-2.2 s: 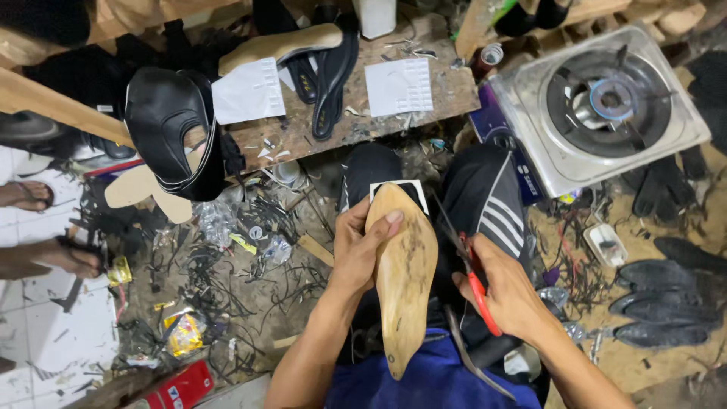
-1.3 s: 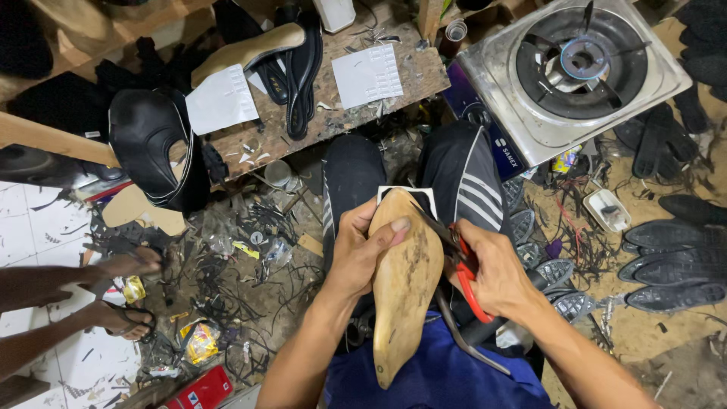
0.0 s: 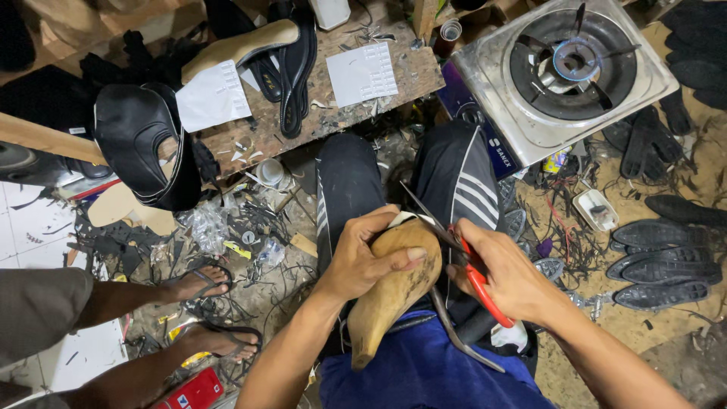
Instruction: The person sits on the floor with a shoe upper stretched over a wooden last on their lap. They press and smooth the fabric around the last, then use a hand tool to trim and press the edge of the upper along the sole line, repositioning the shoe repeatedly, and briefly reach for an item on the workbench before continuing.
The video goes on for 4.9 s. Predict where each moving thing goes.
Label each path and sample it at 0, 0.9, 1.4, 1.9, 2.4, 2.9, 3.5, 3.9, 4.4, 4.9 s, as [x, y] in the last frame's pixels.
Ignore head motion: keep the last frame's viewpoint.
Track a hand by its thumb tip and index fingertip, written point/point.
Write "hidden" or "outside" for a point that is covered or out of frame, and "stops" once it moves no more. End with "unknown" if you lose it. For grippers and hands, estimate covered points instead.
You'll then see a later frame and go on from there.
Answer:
wooden shoe last: [395, 282] [485, 225] [307, 137] [287, 143] [266, 136] [266, 136] [254, 140] [246, 148] [312, 168] [384, 167]
red-handled scissors: [463, 259] [618, 181] [443, 224] [427, 223] [425, 224] [414, 217] [417, 155] [376, 46] [372, 29] [372, 29]
left hand: [420, 256]/[416, 240] [418, 288]/[412, 231] [385, 193]/[368, 166] [377, 196]/[358, 170] [363, 200]/[344, 170] [359, 203]/[341, 174] [330, 189]/[309, 165] [298, 170]/[292, 156] [372, 187]/[364, 170] [369, 209]/[365, 193]
right hand: [457, 270]/[471, 254] [558, 190]/[571, 175] [436, 240]/[425, 239] [404, 245]/[423, 225] [419, 228]/[428, 233] [406, 228]/[413, 230] [407, 149]/[421, 147] [377, 52]/[385, 27] [400, 188]/[405, 183] [456, 163]/[464, 165]

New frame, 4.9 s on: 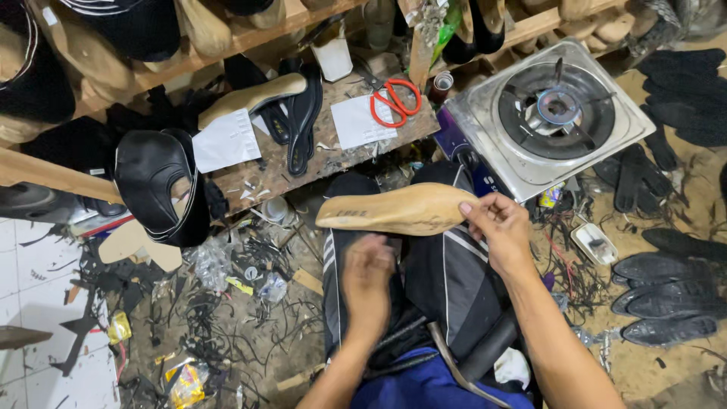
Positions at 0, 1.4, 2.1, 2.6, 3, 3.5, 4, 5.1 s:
wooden shoe last: [400, 210] [405, 206] [414, 202] [416, 198] [425, 199] stops
black fabric shoe upper: hidden hidden hidden hidden hidden [281, 206] [276, 216] [516, 245]
stack of black shoe uppers: [161, 186] [161, 186] [161, 186] [167, 172] [164, 181] [256, 201] [249, 212] [173, 169]
left hand: [385, 251]/[380, 235] outside [240, 3]/outside [212, 177]/[187, 178] [179, 187]/[166, 157] [277, 220]/[275, 193] [246, 240]/[286, 216] [394, 248]/[387, 228]
right hand: [467, 206]/[474, 208] [465, 218]/[475, 206] [472, 209]/[483, 194] [472, 203]/[481, 188] [481, 193]/[491, 181] [342, 263]/[353, 226] [360, 268]/[369, 255] [514, 247]/[529, 237]

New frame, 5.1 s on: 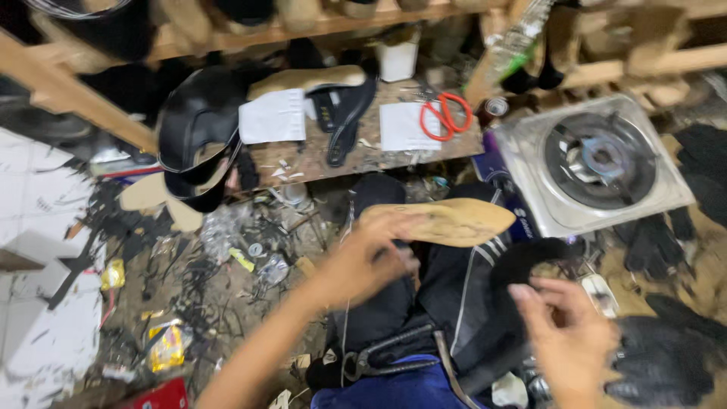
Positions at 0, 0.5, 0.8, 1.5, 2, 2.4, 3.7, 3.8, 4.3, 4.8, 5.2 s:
wooden shoe last: [441, 222] [441, 222] [441, 222] [441, 222] [441, 222] [441, 222] [425, 244] [427, 247] [430, 246] [440, 248] [458, 255]
black fabric shoe upper: [523, 290] [517, 283] [600, 142] [632, 185] [515, 252] [494, 259] [445, 245] [446, 246] [448, 246] [455, 247] [467, 249]
left hand: [409, 268]/[406, 246] [453, 306]/[449, 291] [520, 172]/[524, 155] [553, 194]/[550, 180] [464, 254]/[470, 220] [470, 280]/[474, 245] [347, 255]/[356, 233] [346, 260]/[356, 235] [364, 262]/[367, 234] [375, 265]/[379, 236] [389, 270]/[399, 238]
right hand: [521, 291]/[537, 284] [579, 299]/[601, 286] [476, 300]/[479, 288] [597, 288]/[582, 265] [599, 272]/[590, 261] [566, 261]/[555, 253] [521, 237]/[529, 246] [524, 241]/[531, 249] [530, 238]/[529, 244] [545, 243]/[544, 246] [555, 250]/[560, 255]

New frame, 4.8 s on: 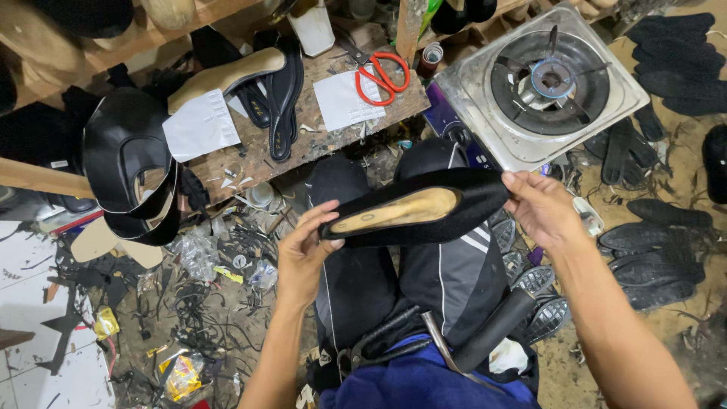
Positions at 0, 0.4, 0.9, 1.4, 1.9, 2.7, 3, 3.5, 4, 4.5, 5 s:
wooden shoe last: [409, 209] [429, 212] [448, 215] [452, 215] [423, 212] [392, 156] [380, 153] [386, 141] [395, 156] [404, 181] [408, 155]
black fabric shoe upper: [420, 206] [431, 204] [436, 208] [440, 208] [425, 207] [385, 160] [376, 155] [385, 135] [394, 157] [420, 204] [402, 156]
metal lasting pincers: [384, 343] [384, 343] [384, 343] [384, 343] [384, 343] [384, 343] [375, 342] [455, 290] [459, 273] [478, 212] [450, 154]
left hand: [343, 246]/[338, 215] [354, 248]/[353, 213] [385, 256]/[374, 216] [389, 256]/[378, 215] [353, 238]/[343, 201] [396, 173]/[388, 125] [378, 130]/[358, 78] [388, 119]/[373, 74] [398, 153]/[390, 111] [427, 212]/[437, 178] [409, 161]/[413, 116]
right hand: [510, 176]/[509, 180] [521, 181]/[528, 185] [523, 179]/[522, 182] [527, 179]/[531, 182] [522, 183]/[522, 187] [393, 326]/[396, 317] [371, 355]/[370, 330] [457, 281]/[430, 281] [461, 290]/[461, 285] [468, 258]/[464, 247] [443, 188]/[466, 178]

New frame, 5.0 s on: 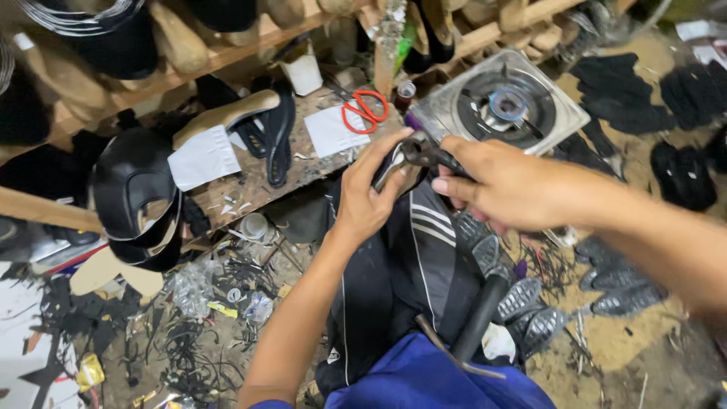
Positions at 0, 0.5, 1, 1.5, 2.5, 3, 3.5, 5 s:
wooden shoe last: [400, 173] [381, 165] [406, 175] [379, 165] [377, 165] [380, 163] [373, 175] [391, 242]
black fabric shoe upper: [398, 166] [380, 156] [406, 169] [378, 154] [377, 154] [379, 152] [374, 169] [393, 242]
metal lasting pincers: [437, 159] [406, 146] [442, 167] [398, 152] [400, 151] [400, 153] [394, 168] [401, 183]
left hand: [403, 170]/[404, 131] [378, 147]/[379, 105] [405, 174]/[414, 135] [378, 152]/[385, 112] [376, 155]/[377, 115] [377, 156]/[382, 112] [368, 151]/[387, 127] [387, 208]/[382, 175]
right hand: [435, 185]/[452, 177] [402, 175]/[414, 166] [437, 194]/[449, 184] [392, 174]/[406, 168] [402, 184]/[406, 168] [397, 182]/[412, 168] [394, 192]/[408, 180] [413, 202]/[422, 204]

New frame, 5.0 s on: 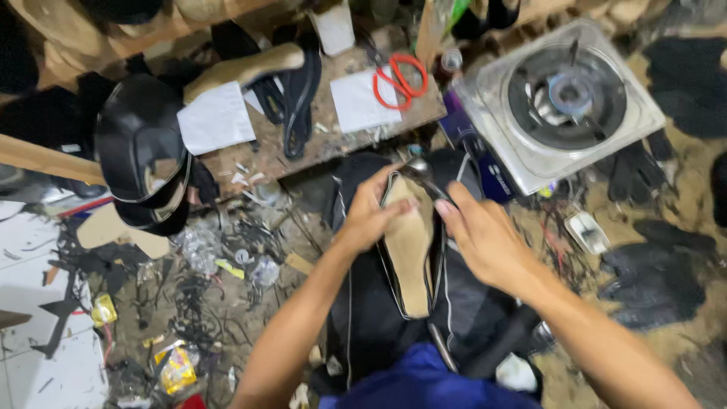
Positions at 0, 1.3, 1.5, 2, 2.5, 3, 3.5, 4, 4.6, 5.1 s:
wooden shoe last: [409, 241] [394, 236] [415, 237] [411, 179] [405, 185] [434, 327] [432, 340] [429, 336] [433, 314] [392, 185]
black fabric shoe upper: [411, 241] [398, 233] [422, 234] [412, 186] [408, 192] [433, 306] [431, 316] [429, 315] [422, 295] [392, 187]
metal lasting pincers: [432, 185] [432, 361] [432, 361] [432, 361] [432, 361] [432, 361] [432, 361] [432, 361] [432, 361] [410, 355]
left hand: [410, 204]/[410, 165] [384, 211]/[374, 174] [384, 192]/[376, 154] [385, 171]/[396, 158] [378, 179]/[390, 166] [411, 341]/[393, 266] [386, 281]/[383, 285] [393, 275]/[385, 282] [393, 264]/[422, 256] [444, 191]/[432, 186]
right hand: [442, 206]/[451, 208] [485, 266]/[490, 238] [496, 287]/[449, 256] [487, 258]/[474, 213] [468, 251]/[457, 220] [470, 270]/[466, 260] [472, 287]/[483, 285] [468, 279]/[475, 278] [450, 248]/[439, 241] [407, 366]/[412, 341]

